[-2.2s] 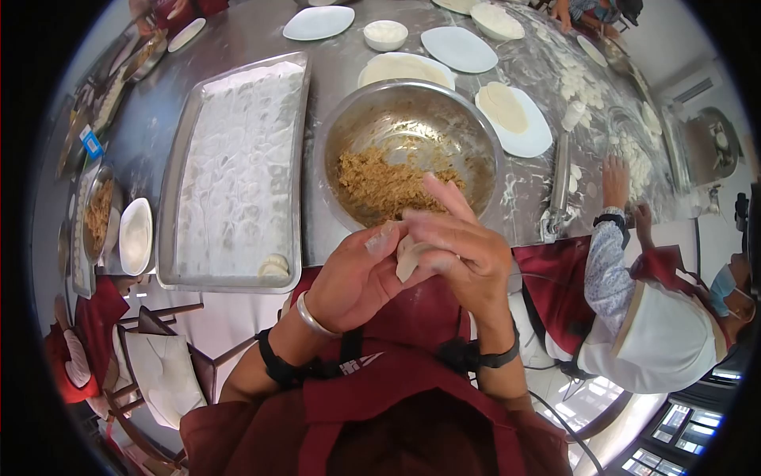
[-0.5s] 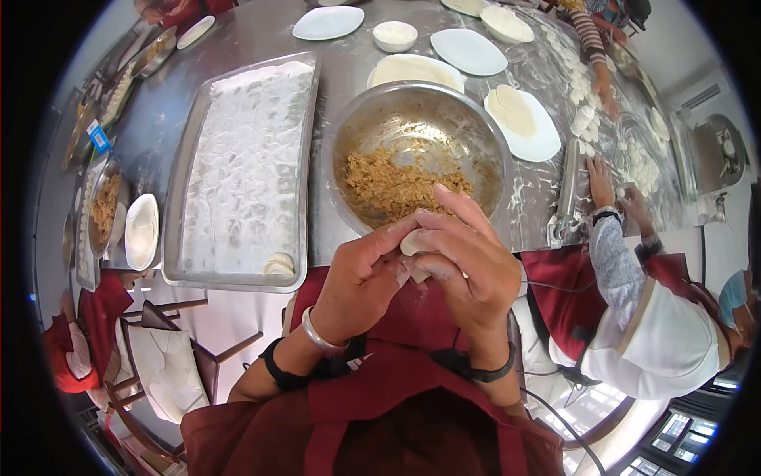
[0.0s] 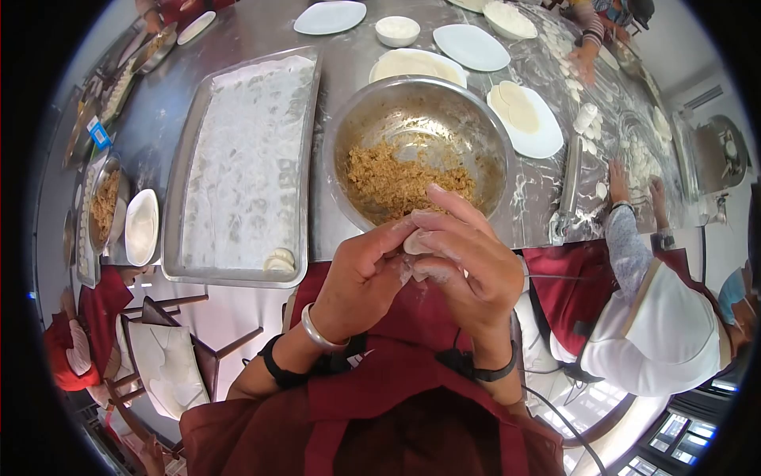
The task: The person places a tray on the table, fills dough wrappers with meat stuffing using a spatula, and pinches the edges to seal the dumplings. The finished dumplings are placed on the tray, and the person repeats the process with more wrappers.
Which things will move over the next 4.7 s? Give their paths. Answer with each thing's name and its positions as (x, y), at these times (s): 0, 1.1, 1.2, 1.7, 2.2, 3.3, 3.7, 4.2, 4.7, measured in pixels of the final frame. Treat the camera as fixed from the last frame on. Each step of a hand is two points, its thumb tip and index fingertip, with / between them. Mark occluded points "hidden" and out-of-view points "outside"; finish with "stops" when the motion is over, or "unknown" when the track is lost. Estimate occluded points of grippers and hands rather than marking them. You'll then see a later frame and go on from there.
folded dumpling: (417, 248) (421, 272) (417, 275) (420, 250) (411, 243) (427, 239) (421, 240) (412, 248) (417, 250)
left hand: (404, 262)/(426, 226) (415, 271)/(428, 236) (415, 275)/(430, 242) (418, 264)/(426, 220) (412, 259)/(415, 207) (403, 241)/(434, 205) (401, 233)/(433, 202) (380, 210)/(430, 218) (387, 208)/(438, 215)
right hand: (417, 261)/(425, 245) (408, 271)/(412, 251) (407, 273)/(412, 252) (403, 265)/(412, 227) (398, 266)/(413, 214) (414, 244)/(434, 197) (429, 242)/(437, 220) (408, 259)/(410, 232) (414, 262)/(416, 240)

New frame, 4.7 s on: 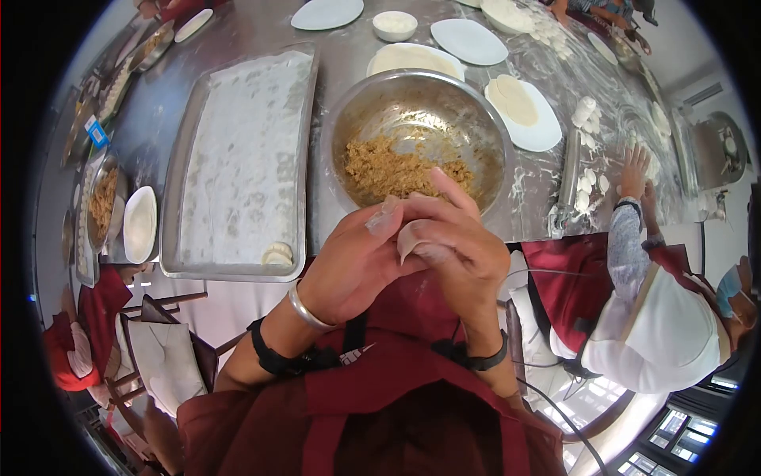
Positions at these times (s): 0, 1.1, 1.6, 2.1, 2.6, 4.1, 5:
folded dumpling: (415, 239) (417, 232) (307, 218) (273, 219) (260, 212) (253, 200) (249, 204)
left hand: (384, 197)/(436, 205) (379, 199)/(436, 203) (314, 231)/(325, 190) (281, 225)/(285, 194) (265, 217)/(270, 190) (254, 201)/(253, 176) (250, 207)/(254, 183)
right hand: (412, 252)/(414, 229) (401, 247)/(425, 202) (534, 205)/(531, 187) (514, 204)/(511, 195) (553, 147)/(545, 134) (300, 65)/(316, 52) (376, 77)/(378, 38)

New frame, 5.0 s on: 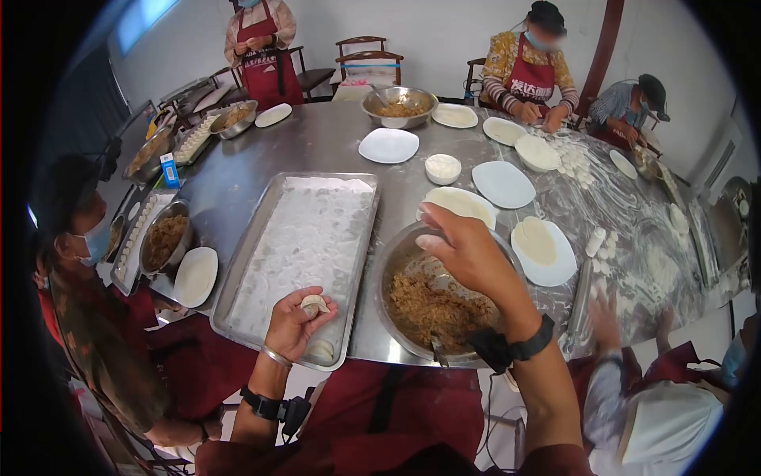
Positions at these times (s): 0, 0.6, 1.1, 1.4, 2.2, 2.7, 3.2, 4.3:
folded dumpling: (314, 305) (311, 304) (412, 342) (419, 344) (415, 344) (313, 322) (330, 332) hidden
left hand: (315, 307)/(320, 290) (297, 294)/(315, 287) (388, 322)/(426, 319) (387, 323)/(425, 326) (393, 338)/(428, 327) (313, 331)/(322, 318) (326, 338)/(338, 326) (324, 342)/(337, 330)
right hand: (423, 242)/(428, 209) (542, 310)/(548, 294) (408, 360)/(402, 336) (411, 348)/(409, 336) (401, 355)/(412, 322) (529, 328)/(528, 319) (520, 333)/(520, 326) (517, 331)/(499, 329)

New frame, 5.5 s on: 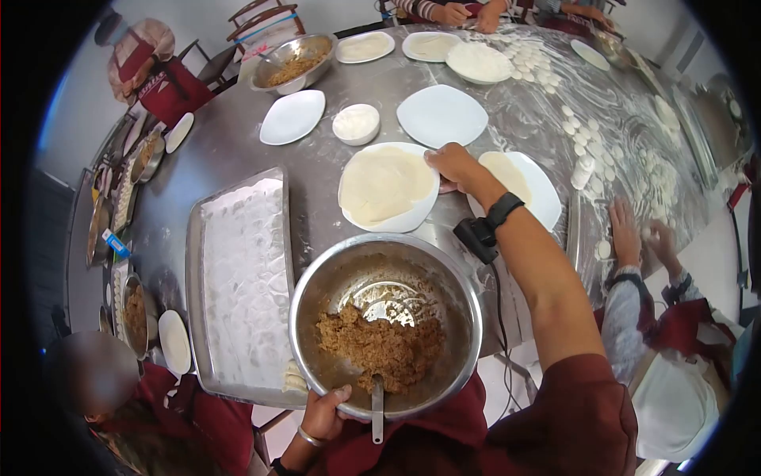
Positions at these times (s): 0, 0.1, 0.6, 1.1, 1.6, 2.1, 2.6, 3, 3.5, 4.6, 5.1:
steel bowl of meat filling: (385, 326) (387, 326) (388, 318) (404, 250) stops
white plate: (389, 187) (384, 189) (431, 140) (416, 368) (374, 399) (364, 379) (347, 374) (387, 398) (544, 320) (433, 117) (433, 117)
pile of dough wrappers: (385, 184) (380, 185) (427, 132) (418, 341) (381, 382) (368, 361) (342, 352) (324, 328) stops
flat metal spatula: (378, 408) (378, 408) (383, 399) (395, 375) (407, 348) (420, 319) stops
left hand: (346, 386)/(347, 369) (345, 388)/(347, 371) (349, 382)/(353, 363) (308, 358)/(329, 348) (242, 392)/(262, 394) (226, 400)/(241, 398) (363, 390)/(366, 370) (341, 354)/(339, 335) (415, 383)/(415, 367) (419, 384)/(418, 359) (330, 417)/(331, 410)
right hand: (425, 156)/(428, 166) (421, 166)/(420, 174) (494, 163)/(483, 159) (497, 401)/(485, 379) (424, 417)/(416, 406) (405, 398)/(399, 392) (380, 393)/(375, 391) (430, 416)/(423, 411) (589, 381)/(584, 364) (488, 152)/(474, 145) (301, 322)/(306, 309)

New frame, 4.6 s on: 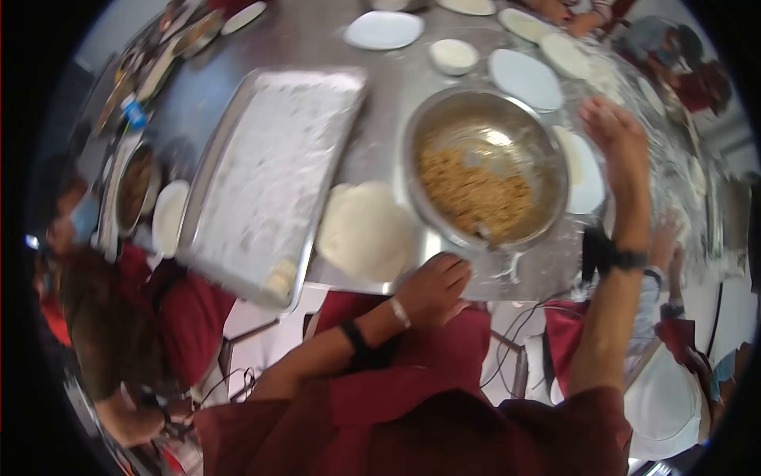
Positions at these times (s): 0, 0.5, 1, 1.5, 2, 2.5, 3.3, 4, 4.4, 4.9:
steel bowl of meat filling: (485, 169) (485, 169) (485, 169) (485, 169) (485, 169) (485, 169) (485, 169) (485, 169) (485, 171) (482, 208)
pile of dough wrappers: (366, 232) (366, 232) (366, 232) (353, 238) (368, 240) (362, 246) (344, 253) (342, 256) (370, 275) (370, 275)
round dough wrapper: hidden hidden (338, 183) (313, 315) (299, 334) (303, 332) (302, 324) (313, 325) (319, 310) (341, 282)
left hand: (462, 304)/(473, 274) (353, 325)/(356, 316) (330, 319)/(341, 318) (309, 309)/(329, 296) (295, 327)/(314, 318) (297, 325)/(318, 317) (292, 328)/(317, 306) (301, 320)/(327, 309) (308, 311)/(330, 290) (322, 280)/(349, 259)
right hand: (600, 108)/(589, 100) (357, 207)/(366, 195) (335, 190)/(343, 183) (352, 250)/(353, 224) (352, 259)/(348, 231) (350, 279)/(344, 269) (404, 271)/(411, 246) (360, 254)/(380, 219) (484, 236)/(471, 242) (508, 315)/(527, 304)

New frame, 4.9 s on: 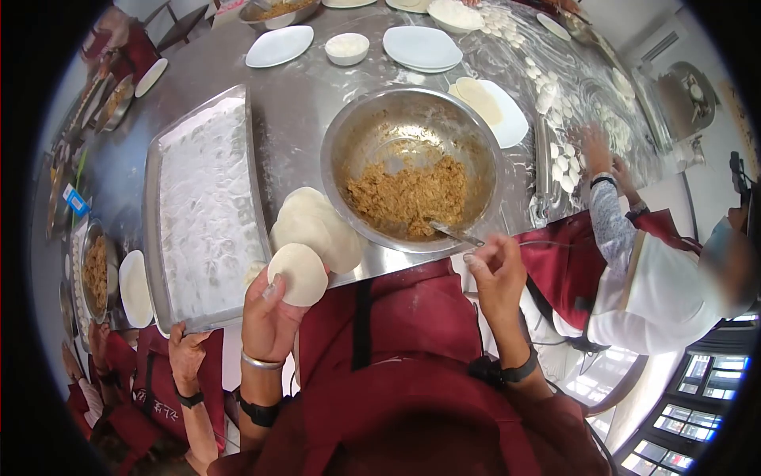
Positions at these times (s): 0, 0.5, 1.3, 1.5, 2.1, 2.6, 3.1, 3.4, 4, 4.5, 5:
round dough wrapper: (297, 275) (302, 261) (333, 238) (334, 236) (332, 237) (330, 216) (321, 227) (321, 238) (319, 243) (329, 239) (328, 223)
flat metal spatula: (455, 233) (437, 215) (422, 193) (413, 192) (407, 185) (392, 207) (384, 234) (388, 228) (418, 199) (408, 203) (373, 230)
left hand: (278, 277)/(299, 252) (276, 259)/(300, 231) (303, 228)/(330, 210) (305, 227)/(331, 209) (308, 226)/(332, 211) (283, 204)/(326, 186) (273, 213)/(317, 195) (275, 223)/(320, 202) (277, 231)/(316, 210) (288, 225)/(325, 207) (284, 210)/(323, 190)
right hand: (472, 255)/(487, 239) (438, 216)/(438, 207) (443, 188)/(436, 183) (432, 185)/(426, 182) (430, 175)/(420, 174) (424, 215)/(419, 201) (436, 229)/(422, 223) (429, 213)/(417, 210) (447, 195)/(440, 191) (431, 196)/(423, 192) (409, 250)/(402, 239)

